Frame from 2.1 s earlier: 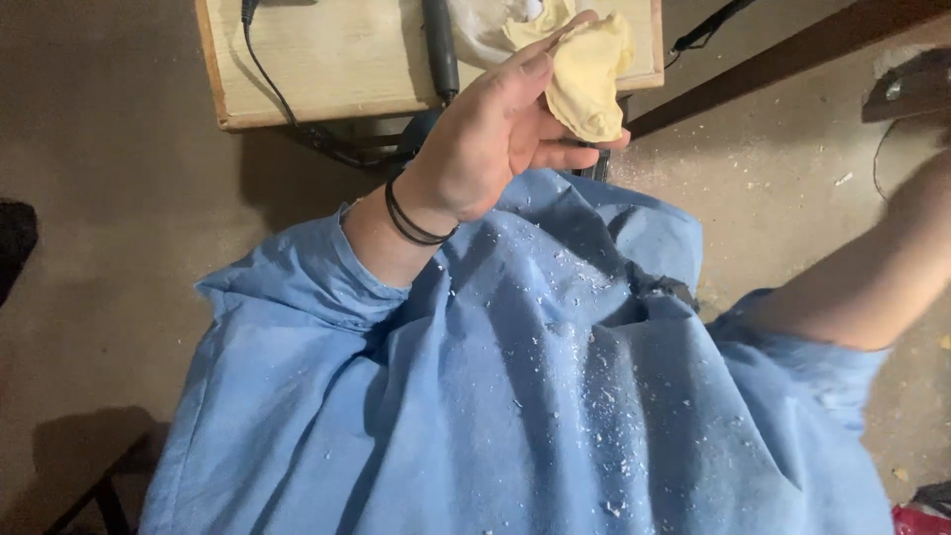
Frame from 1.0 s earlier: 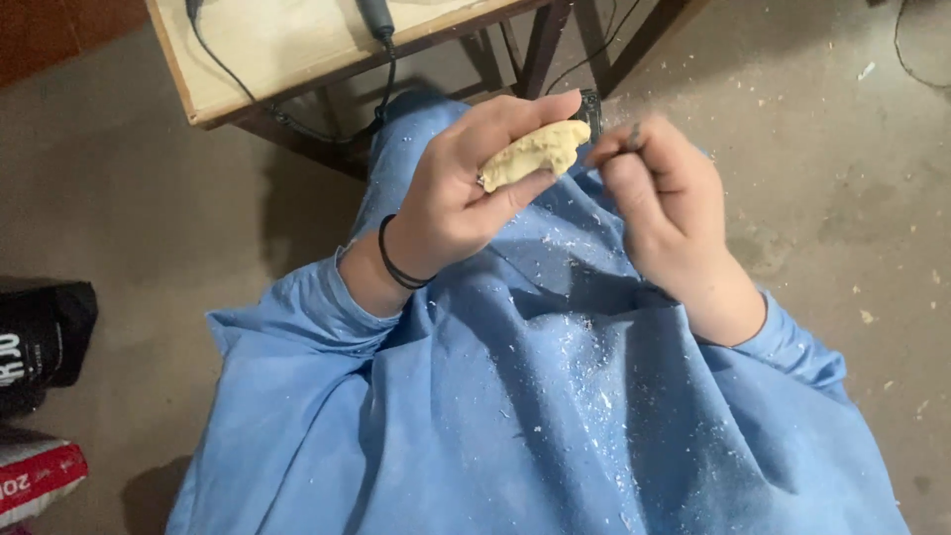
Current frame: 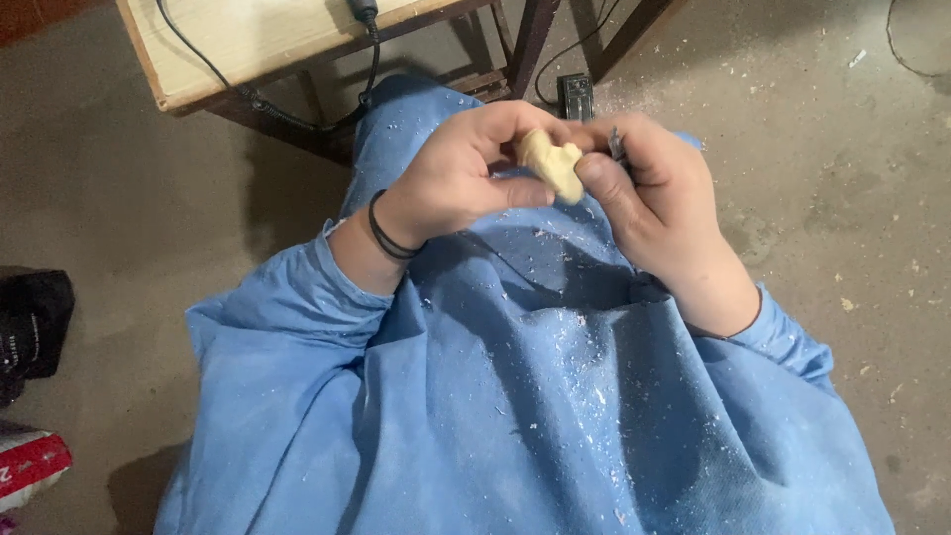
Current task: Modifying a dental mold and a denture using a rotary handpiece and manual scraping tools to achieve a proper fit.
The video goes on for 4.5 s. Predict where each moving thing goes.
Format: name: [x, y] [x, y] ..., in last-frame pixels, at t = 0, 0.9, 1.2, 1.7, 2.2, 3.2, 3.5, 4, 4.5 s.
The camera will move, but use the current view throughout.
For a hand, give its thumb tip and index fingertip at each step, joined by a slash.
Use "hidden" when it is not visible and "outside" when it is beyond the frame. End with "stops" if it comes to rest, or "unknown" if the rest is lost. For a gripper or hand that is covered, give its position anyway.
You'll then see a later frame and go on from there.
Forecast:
yellow plaster dental mold: [551, 163] [546, 149] [544, 148] [538, 140] [536, 133] [536, 127] [535, 127] [533, 128] [538, 133]
thin metal scraping knife: [618, 147] [581, 153] [577, 151] [572, 127] [568, 123] [574, 109] [570, 111] [568, 120] [579, 111]
left hand: [557, 198]/[566, 148] [548, 158]/[542, 146] [545, 160]/[539, 143] [551, 160]/[538, 136] [556, 158]/[539, 122] [542, 159]/[538, 129] [545, 161]/[537, 125] [548, 156]/[535, 119] [548, 154]/[540, 125]
right hand: [583, 161]/[571, 141] [542, 196]/[611, 166] [542, 195]/[608, 164] [542, 173]/[614, 158] [543, 159]/[611, 150] [538, 167]/[624, 139] [541, 157]/[621, 137] [539, 147]/[615, 141] [544, 171]/[629, 132]

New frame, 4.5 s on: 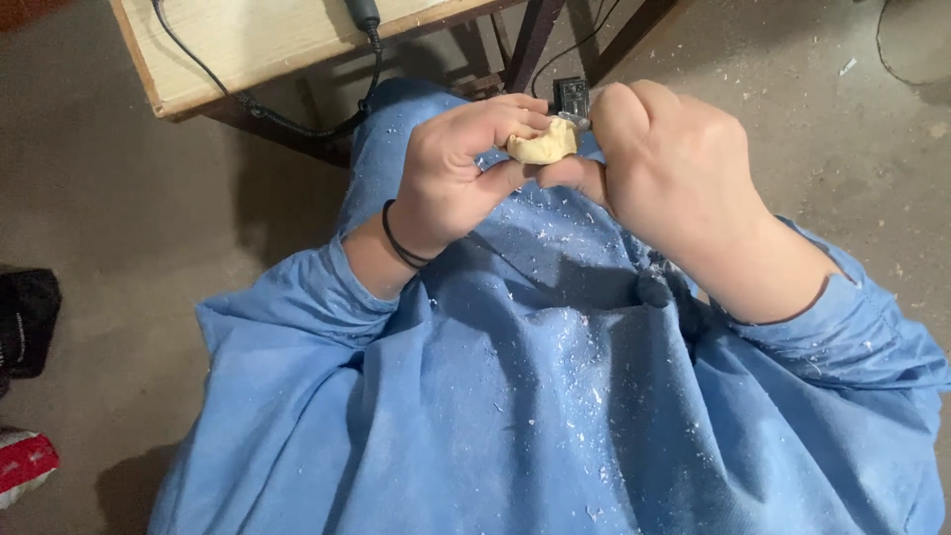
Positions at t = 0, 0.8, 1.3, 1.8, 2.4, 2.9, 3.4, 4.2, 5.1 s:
yellow plaster dental mold: [542, 144] [538, 134] [539, 134] [542, 136] [540, 135] [553, 146] [549, 145] [513, 130] [523, 144]
thin metal scraping knife: [581, 122] [571, 120] [579, 111] [581, 119] [573, 124] [589, 130] [582, 133] [591, 110] [569, 156]
left hand: [551, 164]/[544, 137] [554, 160]/[541, 129] [548, 155]/[540, 119] [554, 165]/[547, 123] [558, 159]/[543, 129] [559, 176]/[546, 155] [559, 176]/[549, 151] [507, 175]/[542, 108] [535, 156]/[558, 120]
right hand: [546, 180]/[629, 143] [550, 153]/[611, 142] [545, 169]/[625, 137] [547, 171]/[626, 144] [551, 154]/[615, 147] [552, 193]/[636, 144] [553, 179]/[628, 155] [602, 125]/[583, 107] [589, 160]/[597, 200]

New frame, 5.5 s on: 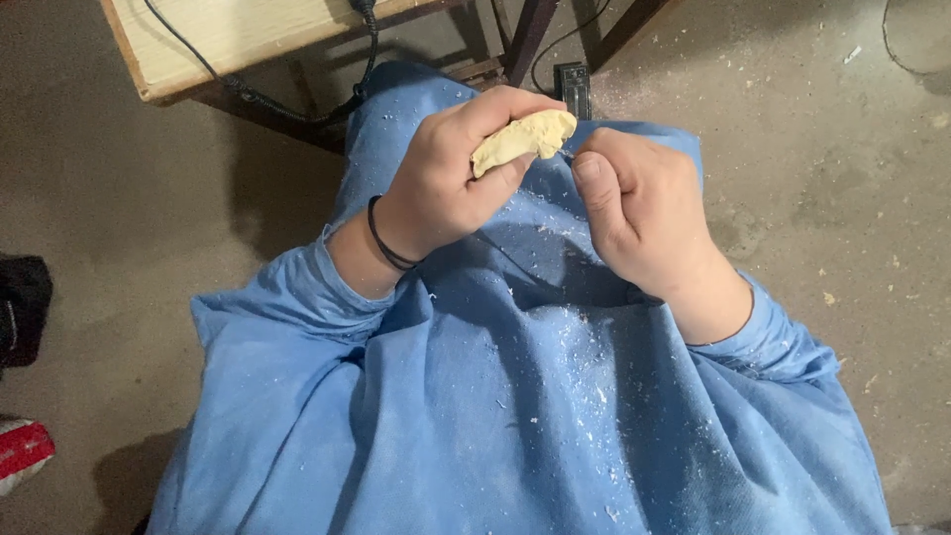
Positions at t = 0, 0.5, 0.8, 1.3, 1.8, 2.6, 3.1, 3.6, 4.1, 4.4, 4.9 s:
yellow plaster dental mold: [525, 140] [519, 147] [518, 151] [518, 129] [524, 130] [529, 120] [522, 126] [519, 134] [516, 134] [516, 132] [513, 105]
thin metal scraping knife: [568, 156] [569, 163] [559, 161] [582, 136] [564, 148] [567, 134] [557, 141] [554, 145] [551, 145] [553, 136] [564, 98]
left hand: [527, 154]/[558, 115] [501, 154]/[530, 130] [506, 161]/[532, 144] [528, 141]/[549, 105] [532, 144]/[554, 109] [540, 135]/[542, 109] [533, 142]/[534, 121] [529, 145]/[533, 114] [525, 147]/[535, 119] [524, 141]/[529, 108] [524, 116]/[525, 88]
right hand: [588, 157]/[604, 196] [585, 165]/[607, 189] [572, 160]/[602, 187] [602, 138]/[593, 182] [584, 151]/[593, 195] [587, 139]/[594, 185] [572, 143]/[587, 186] [566, 151]/[584, 192] [563, 150]/[581, 193] [562, 142]/[581, 185] [578, 105]/[590, 131]

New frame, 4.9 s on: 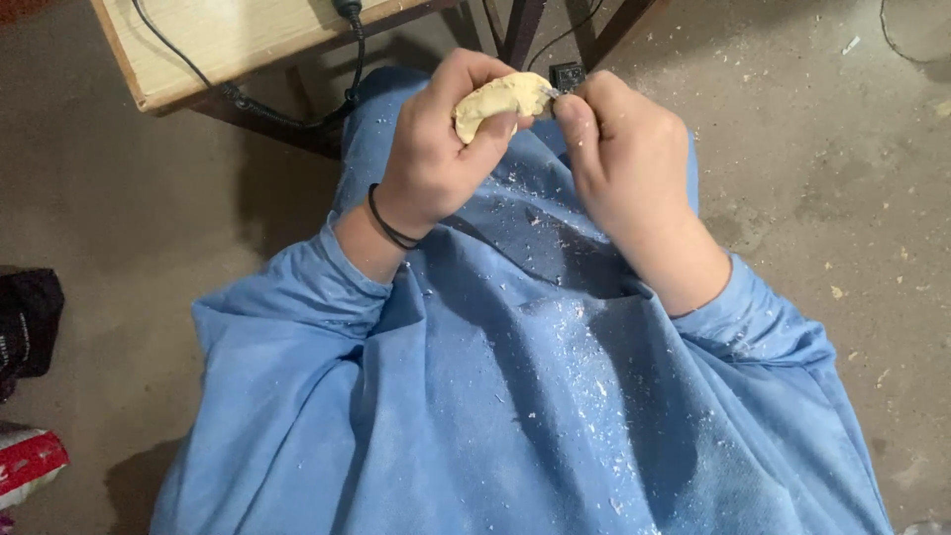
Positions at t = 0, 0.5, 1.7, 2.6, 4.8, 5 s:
yellow plaster dental mold: [502, 101] [500, 115] [513, 111] [504, 103] hidden outside
thin metal scraping knife: [554, 94] [546, 136] hidden [571, 92] [585, 102] [607, 84]
left hand: [514, 112]/[514, 83] [491, 122]/[492, 100] [523, 126]/[519, 93] [473, 103]/[507, 69] unknown
right hand: [569, 100]/[582, 126] [564, 136]/[585, 154] [602, 107]/[611, 125] [594, 100]/[613, 110] [596, 143]/[579, 114] [611, 115]/[594, 79]

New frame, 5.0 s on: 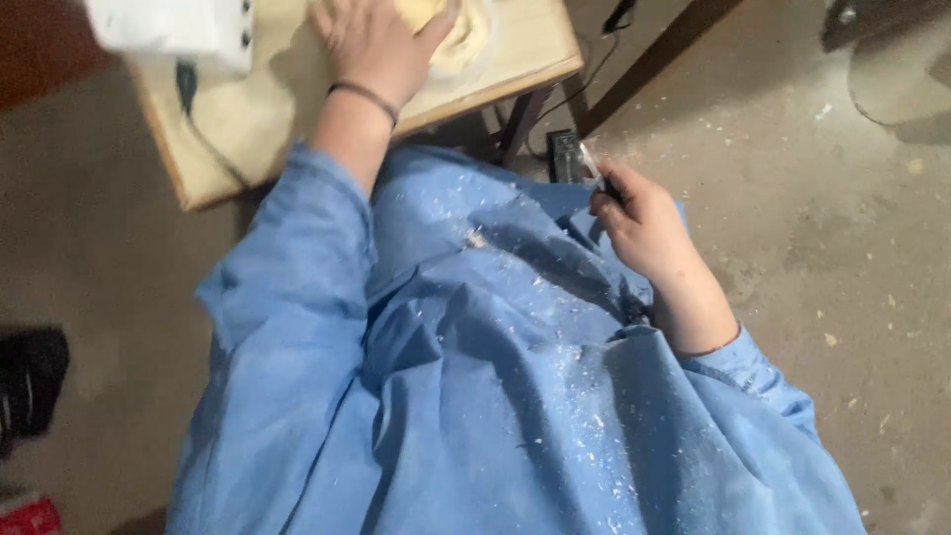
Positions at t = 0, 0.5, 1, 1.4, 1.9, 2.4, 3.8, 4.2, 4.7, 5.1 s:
thin metal scraping knife: [600, 175] outside hidden hidden hidden hidden hidden hidden hidden hidden
pink denture with white teeth: hidden hidden hidden outside outside outside [312, 155] [313, 149] [356, 55] [360, 75]
left hand: [463, 8]/outside [466, 116]/[447, 78] [473, 111]/[465, 97] [475, 121]/[470, 104] [503, 115]/[501, 103] [564, 105]/[557, 48] [318, 157]/[288, 131] [309, 150]/[280, 127] [357, 60]/[328, 17] [349, 50]/[353, 24]
right hand: [605, 201]/[588, 171] outside outside outside outside outside [424, 60]/[426, 49] unknown

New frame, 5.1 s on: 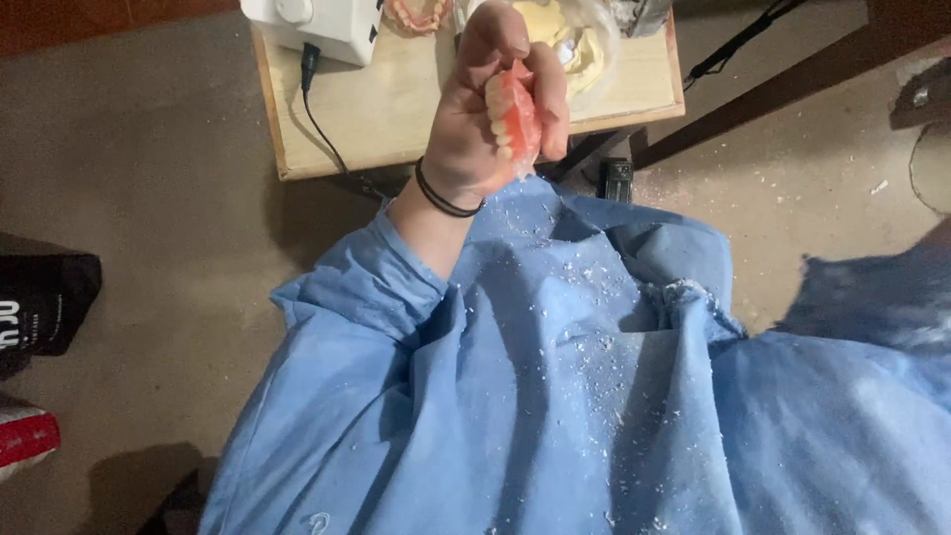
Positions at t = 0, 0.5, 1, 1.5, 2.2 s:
pink denture with white teeth: [513, 116] [564, 240] [597, 226] [658, 229] [646, 274]
metal cutting pliers: hidden [752, 199] [652, 249] [720, 226] [687, 202]
left hand: [509, 91]/[519, 66] [573, 244]/[563, 190] [595, 218]/[585, 191] [665, 245]/[670, 201] [645, 308]/[683, 233]

